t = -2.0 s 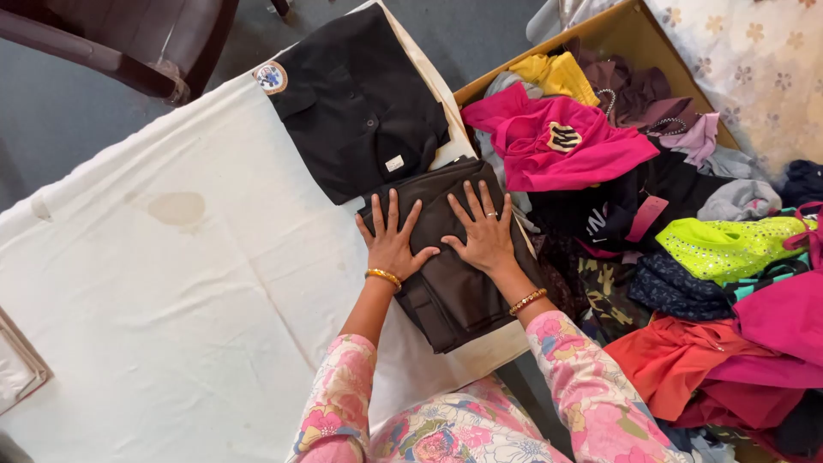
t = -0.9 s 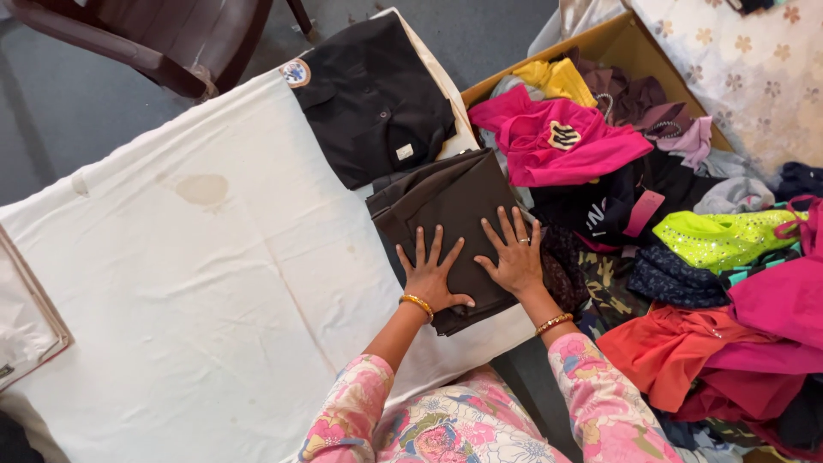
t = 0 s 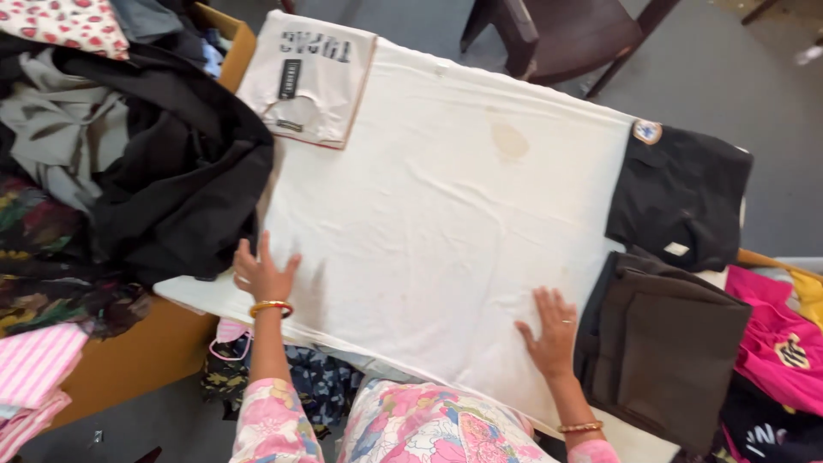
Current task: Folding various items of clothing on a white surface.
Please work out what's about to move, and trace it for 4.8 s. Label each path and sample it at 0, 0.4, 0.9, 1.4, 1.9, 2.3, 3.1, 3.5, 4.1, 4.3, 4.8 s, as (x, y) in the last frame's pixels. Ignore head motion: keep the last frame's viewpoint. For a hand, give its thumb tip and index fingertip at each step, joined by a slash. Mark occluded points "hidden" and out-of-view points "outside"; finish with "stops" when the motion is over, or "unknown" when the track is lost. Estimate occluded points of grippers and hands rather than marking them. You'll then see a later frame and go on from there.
black trousers: (193, 180) (197, 177) (297, 228) (423, 241) (422, 237) (422, 237) (414, 239) (411, 234) (548, 209) (407, 217) (402, 196)
dark keypad mobile phone: hidden hidden (230, 269) (230, 269) (237, 271) (196, 263) (189, 266) stops
left hand: (300, 259)/(263, 231) (255, 242)/(214, 209) (433, 263)/(437, 238) (398, 201)/(384, 178) (245, 288)/(243, 252) (211, 272)/(186, 251) (353, 287)/(379, 270) (341, 198)/(345, 198) (400, 37)/(418, 31) (272, 140)/(271, 122) (338, 268)/(303, 254)
right hand: (517, 320)/(537, 291) (460, 317)/(473, 285) (446, 331)/(466, 283) (520, 303)/(549, 285) (518, 311)/(548, 291) (528, 319)/(553, 297) (489, 299)/(515, 272) (518, 274)/(512, 249) (627, 382)/(633, 371) (414, 403)/(401, 376) (544, 262)/(553, 247)

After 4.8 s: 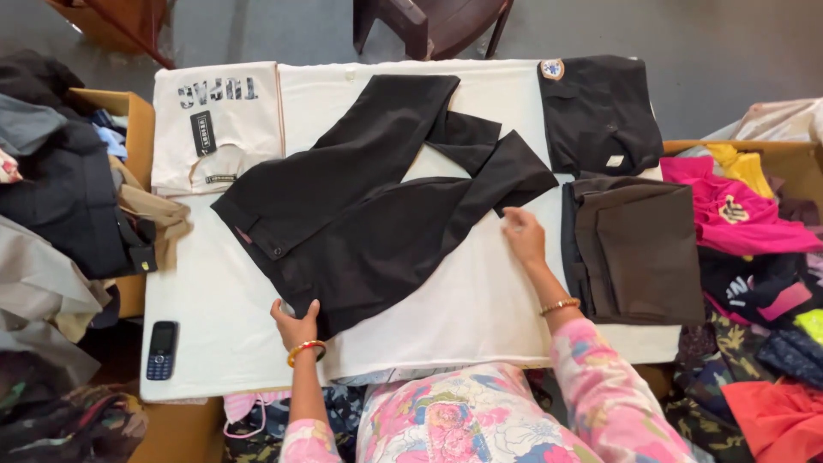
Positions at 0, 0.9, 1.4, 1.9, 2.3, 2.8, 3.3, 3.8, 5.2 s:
black trousers: (354, 212) (352, 240) (361, 233) (368, 233) (361, 216) (362, 193) (394, 237) (400, 242) (403, 230)
left hand: (317, 302)/(276, 301) (275, 347)/(237, 341) (275, 348)/(243, 334) (254, 346)/(223, 332) (238, 217)/(227, 199) (191, 242)/(190, 241) (238, 363)/(238, 358) (268, 372)/(274, 364) (164, 358)/(176, 342)
right hand: (504, 227)/(507, 209) (500, 183)/(480, 173) (537, 150)/(534, 152) (582, 166)/(573, 159) (486, 114)/(485, 101) (526, 72)/(520, 66) (587, 154)/(580, 154) (549, 140)/(547, 124) (606, 89)/(596, 82)

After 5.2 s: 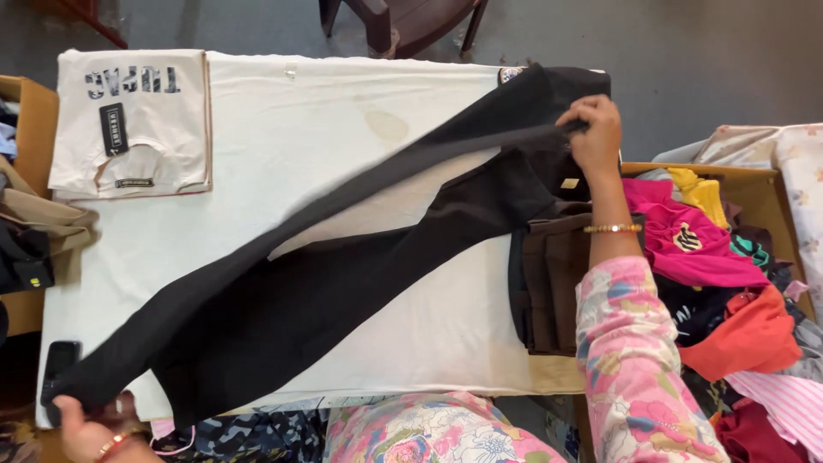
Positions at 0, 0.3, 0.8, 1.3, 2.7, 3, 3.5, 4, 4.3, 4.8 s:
black trousers: (334, 277) (355, 265) (347, 264) (331, 263) (331, 267) (295, 267) (265, 268) (261, 269) (347, 262) (341, 264)
left hand: (57, 402)/(77, 380) (184, 410)/(190, 415) (183, 380)/(184, 381) (83, 332)/(94, 334) (143, 340)/(120, 355) (222, 275)/(246, 265) (250, 274)/(229, 246) (253, 282)/(229, 264) (329, 288)/(311, 261) (332, 262)/(322, 270)
right hand: (572, 128)/(561, 120) (553, 193)/(544, 188) (536, 163)/(543, 151) (545, 140)/(549, 141) (539, 254)/(545, 247) (424, 256)/(430, 234) (389, 278)/(396, 249) (375, 258)/(382, 244) (456, 253)/(469, 234) (416, 279)/(422, 253)

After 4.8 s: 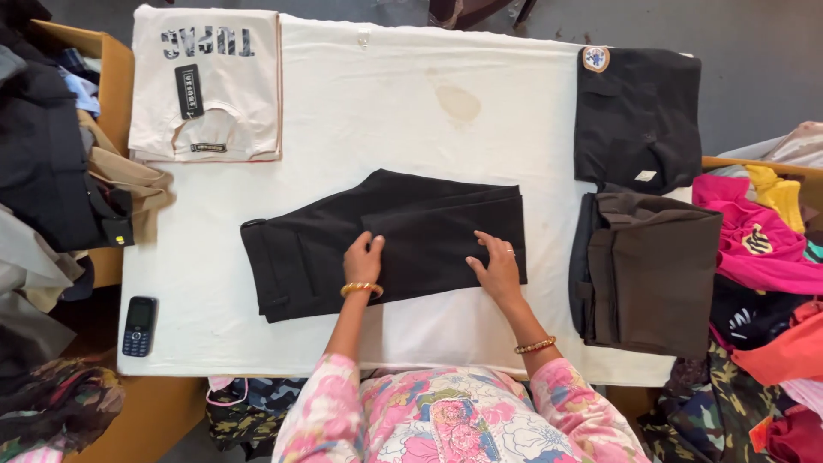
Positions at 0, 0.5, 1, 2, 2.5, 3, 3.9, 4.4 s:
black trousers: (392, 240) (386, 241) (380, 240) (373, 238) (370, 239) (370, 243) (440, 236) (449, 239)
left hand: (382, 238)/(371, 246) (360, 254)/(351, 222) (346, 252)/(328, 241) (286, 263)/(270, 249) (277, 261)/(266, 245) (286, 273)/(250, 260) (401, 243)/(394, 213) (405, 243)/(396, 211)
right hand: (469, 259)/(477, 233) (461, 255)/(470, 231) (461, 244)/(471, 217) (430, 258)/(435, 226) (444, 249)/(457, 217) (459, 237)/(466, 225) (485, 247)/(500, 218) (510, 248)/(527, 220)

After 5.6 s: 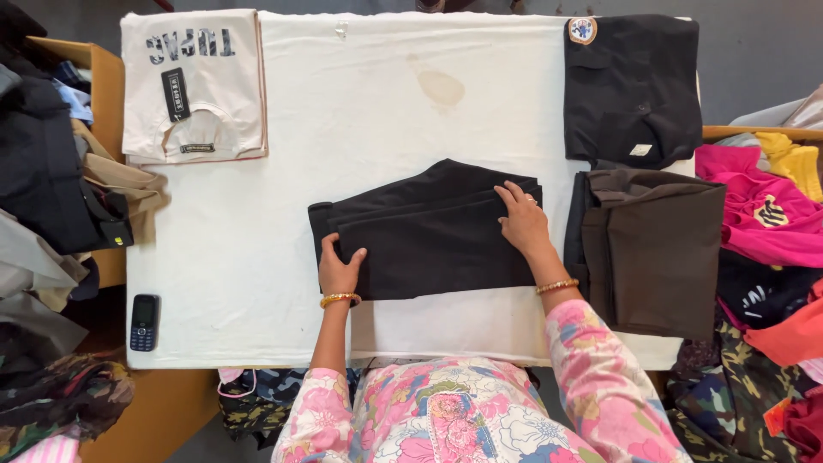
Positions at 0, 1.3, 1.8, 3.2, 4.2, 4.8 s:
black trousers: (431, 234) (415, 229) (365, 239) (394, 219) (389, 226) (391, 228)
left hand: (363, 248)/(337, 236) (388, 249)/(386, 231) (341, 253)/(335, 235) (414, 297)/(417, 259) (357, 252)/(341, 249) (342, 219)/(329, 214)
right hand: (501, 219)/(498, 188) (474, 247)/(490, 220) (379, 282)/(379, 237) (473, 246)/(482, 225) (434, 244)/(446, 228) (428, 244)/(438, 234)

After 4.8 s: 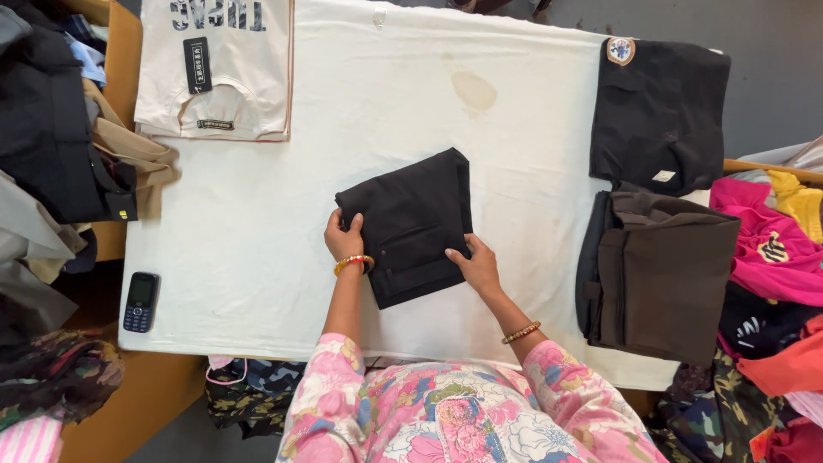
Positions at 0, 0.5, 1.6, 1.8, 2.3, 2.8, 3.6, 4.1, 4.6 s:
black trousers: (409, 228) (412, 225) (666, 313) (703, 290) (660, 260) (657, 259) (667, 254) (687, 260) (674, 254)
left hand: (360, 214)/(345, 207) (387, 262)/(362, 258) (635, 338)/(623, 284) (668, 317)/(660, 266) (630, 224)/(604, 225) (621, 224)/(613, 199) (645, 203)/(660, 179) (695, 263)/(710, 228) (602, 306)/(628, 272)
right hand: (447, 248)/(457, 238) (451, 251)/(469, 229) (705, 371)/(718, 331) (735, 352)/(757, 314) (699, 298)/(705, 278) (691, 300)/(704, 279) (684, 297)/(709, 283) (678, 277)/(710, 249) (671, 267)/(705, 238)

